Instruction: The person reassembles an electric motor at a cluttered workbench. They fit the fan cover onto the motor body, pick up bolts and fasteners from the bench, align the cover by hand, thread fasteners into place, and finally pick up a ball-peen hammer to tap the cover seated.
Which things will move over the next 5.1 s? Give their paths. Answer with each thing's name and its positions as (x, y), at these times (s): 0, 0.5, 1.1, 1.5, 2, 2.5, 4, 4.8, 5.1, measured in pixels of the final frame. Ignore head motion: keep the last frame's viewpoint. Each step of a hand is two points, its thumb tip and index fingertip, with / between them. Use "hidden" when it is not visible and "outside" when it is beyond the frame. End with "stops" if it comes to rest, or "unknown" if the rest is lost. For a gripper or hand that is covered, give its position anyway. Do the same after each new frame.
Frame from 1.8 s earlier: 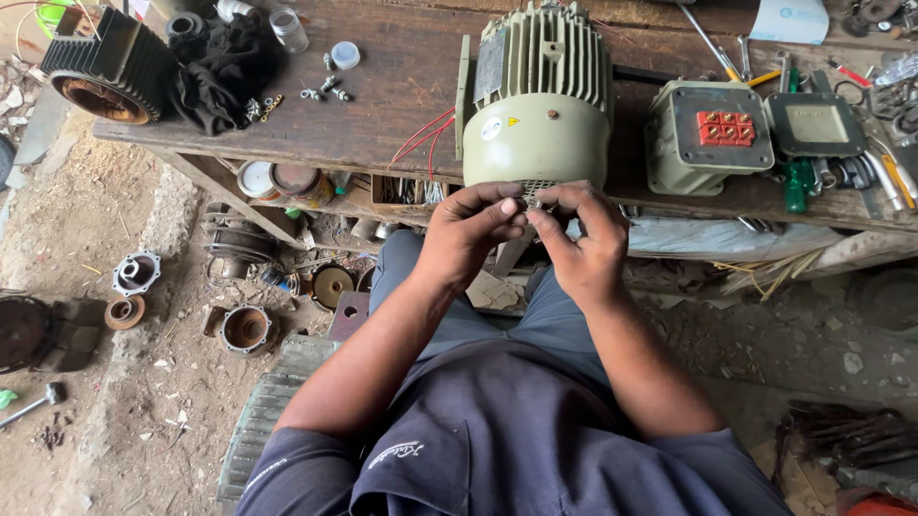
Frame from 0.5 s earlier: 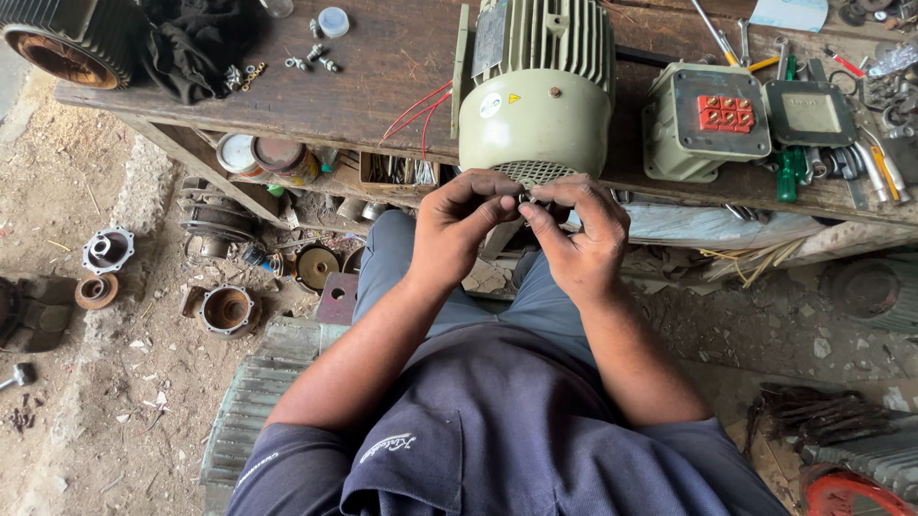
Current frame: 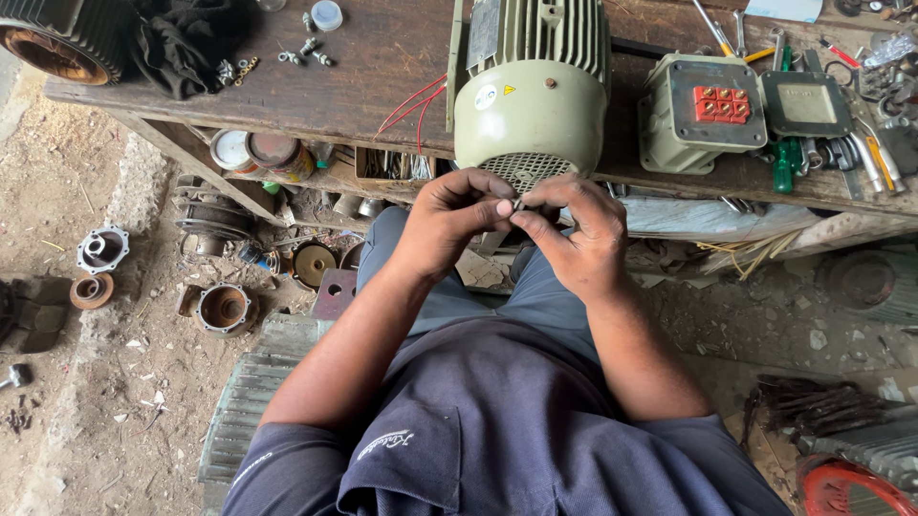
small metal bolt with washer: (518, 205) (456, 156) (471, 133) (499, 137) (508, 136) (519, 138) (525, 141) (522, 138) (530, 138)
left hand: (501, 204)/(503, 192) (451, 157)/(459, 148) (464, 125)/(475, 115) (492, 131)/(503, 122) (501, 133)/(511, 126) (513, 143)/(518, 137) (521, 145)/(524, 138) stops
right hand: (517, 211)/(532, 200) (459, 157)/(458, 145) (458, 130)/(447, 126) (460, 105)/(450, 104) (456, 109)/(449, 103) (455, 109)/(454, 104) (450, 109)/(445, 102) (516, 191)/(482, 142) (521, 181)/(492, 141)

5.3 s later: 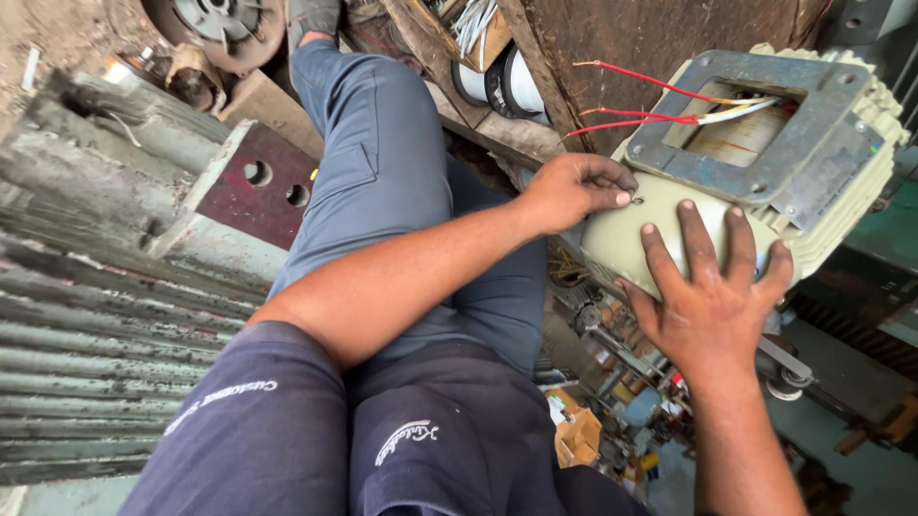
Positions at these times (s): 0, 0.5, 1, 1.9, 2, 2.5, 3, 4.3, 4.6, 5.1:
left hand: (626, 198)/(632, 186) (634, 211)/(640, 198) (634, 211)/(640, 195) (636, 213)/(642, 200) (636, 212)/(642, 199) (633, 213)/(641, 201) (637, 216)/(642, 199) (630, 215)/(639, 197) (628, 219)/(634, 205) (634, 217)/(645, 198)

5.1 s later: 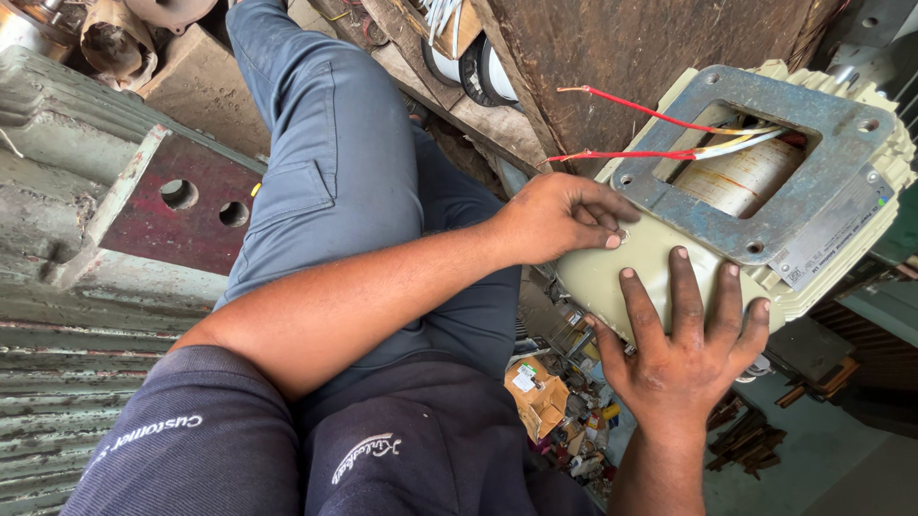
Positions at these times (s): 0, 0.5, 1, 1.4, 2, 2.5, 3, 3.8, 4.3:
small metal bolt with washer: (621, 234) (618, 234) (616, 232) (614, 198) (611, 191) (600, 228) (623, 240) (619, 247) (613, 240)
left hand: (615, 243)/(628, 222) (612, 242)/(616, 228) (607, 230)/(617, 223) (604, 201)/(616, 195) (601, 190)/(612, 185) (593, 226)/(603, 223) (616, 239)/(626, 234) (613, 252)/(618, 239) (611, 244)/(614, 230)
right hand: (594, 311)/(628, 272) (593, 311)/(629, 273) (595, 312)/(629, 273) (600, 294)/(638, 248) (654, 189)/(743, 145) (593, 299)/(682, 206) (600, 333)/(655, 235) (591, 328)/(647, 223) (559, 337)/(601, 274)

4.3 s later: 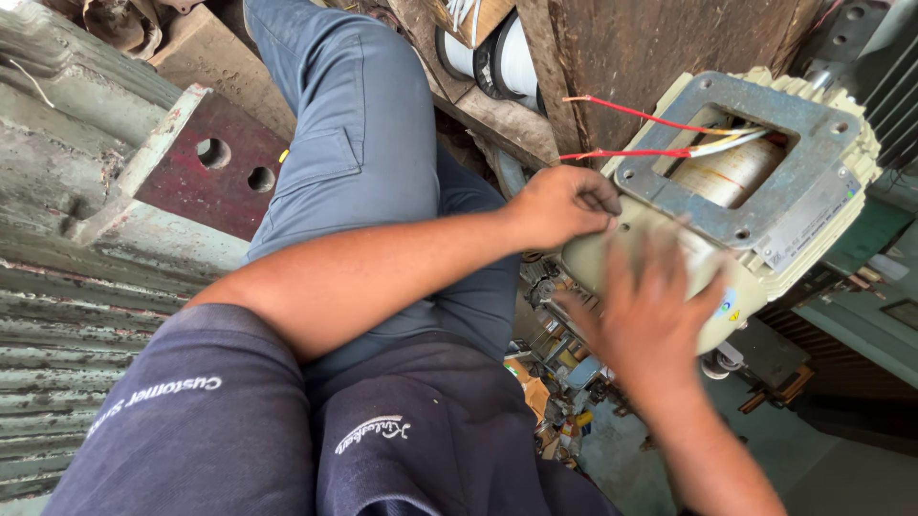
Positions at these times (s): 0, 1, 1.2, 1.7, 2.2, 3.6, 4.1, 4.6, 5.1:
small metal bolt with washer: (615, 221) (609, 200) (621, 221) stops
left hand: (613, 224)/(616, 212) (599, 205)/(602, 195) (608, 221)/(614, 206) (612, 225)/(619, 210) (608, 228)/(613, 212) (608, 226)/(613, 207) (608, 229)/(612, 211) stops
right hand: (563, 312)/(608, 248) (487, 322)/(503, 319) (476, 331)/(506, 337) (652, 311)/(666, 338) (672, 294)/(683, 323) stops

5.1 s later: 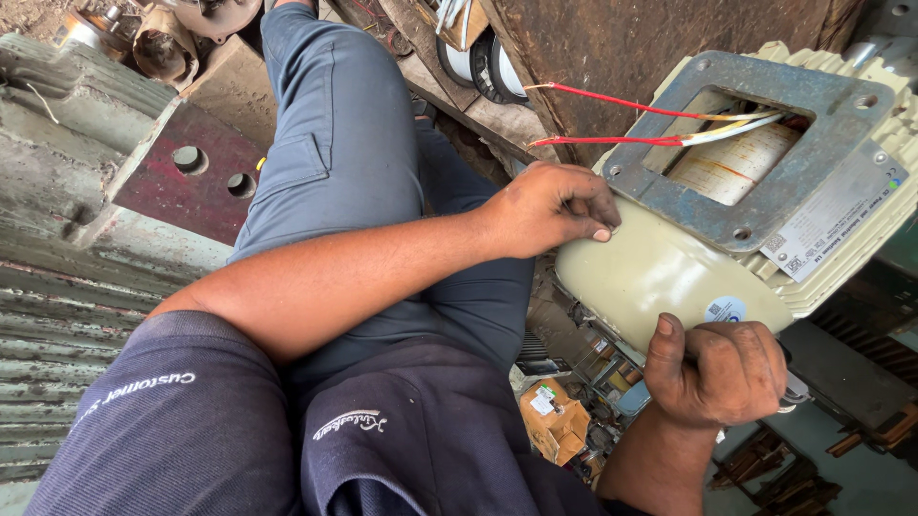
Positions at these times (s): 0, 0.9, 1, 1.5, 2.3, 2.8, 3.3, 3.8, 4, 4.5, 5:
small metal bolt with washer: (611, 229) (611, 230) (611, 230) (612, 231) (610, 228) (595, 198) (584, 176) (581, 170) (579, 168) (569, 166) (579, 169)
left hand: (604, 237)/(609, 221) (604, 235)/(609, 221) (604, 236)/(610, 222) (607, 237)/(609, 219) (601, 235)/(605, 219) (589, 203)/(593, 191) (592, 180)/(593, 166) (595, 170)/(593, 163) (590, 170)/(591, 163) (570, 171)/(564, 159) (582, 177)/(553, 169)
right hand: (668, 308)/(686, 342) (671, 306)/(688, 339) (672, 303)/(687, 339) (668, 307)/(687, 343) (667, 305)/(685, 340) (607, 326)/(632, 342) (578, 374)/(596, 391) (569, 378)/(583, 393) (566, 377)/(579, 391) (636, 363)/(649, 378) (725, 292)/(731, 305)

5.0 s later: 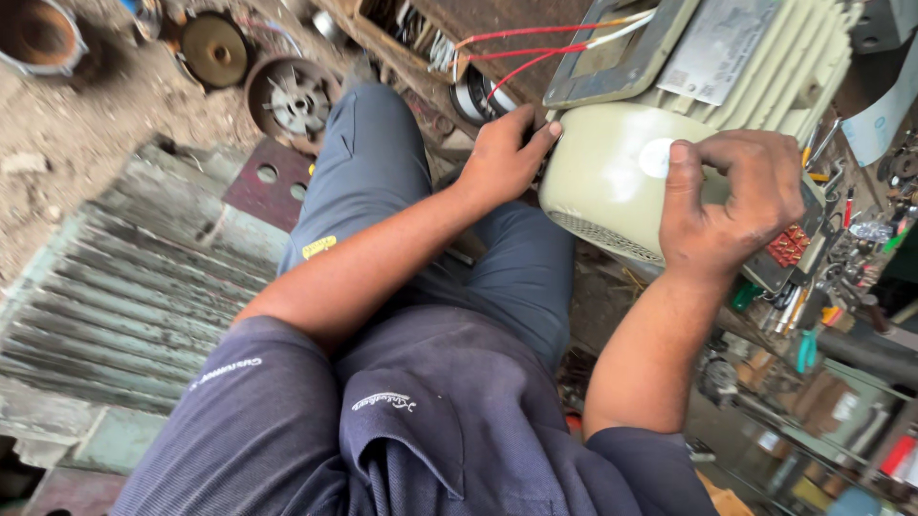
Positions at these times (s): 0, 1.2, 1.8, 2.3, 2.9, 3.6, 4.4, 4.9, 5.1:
small metal bolt with washer: (556, 125) (573, 152) (563, 147) (565, 147) (545, 130) hidden hidden hidden hidden
left hand: (558, 128)/(538, 134) (567, 156)/(570, 146) (559, 152)/(563, 139) (555, 152)/(559, 141) (528, 131)/(541, 125) (519, 162)/(532, 159) (495, 129)/(501, 124) (460, 182)/(462, 179) (444, 225)/(445, 216)
right hand: (676, 144)/(696, 161) (695, 166)/(717, 175) (694, 170)/(716, 179) (694, 166)/(716, 176) (691, 168)/(714, 173) (475, 252)/(485, 232) (468, 225)/(478, 202) (551, 248)/(585, 236) (558, 402)/(591, 406)

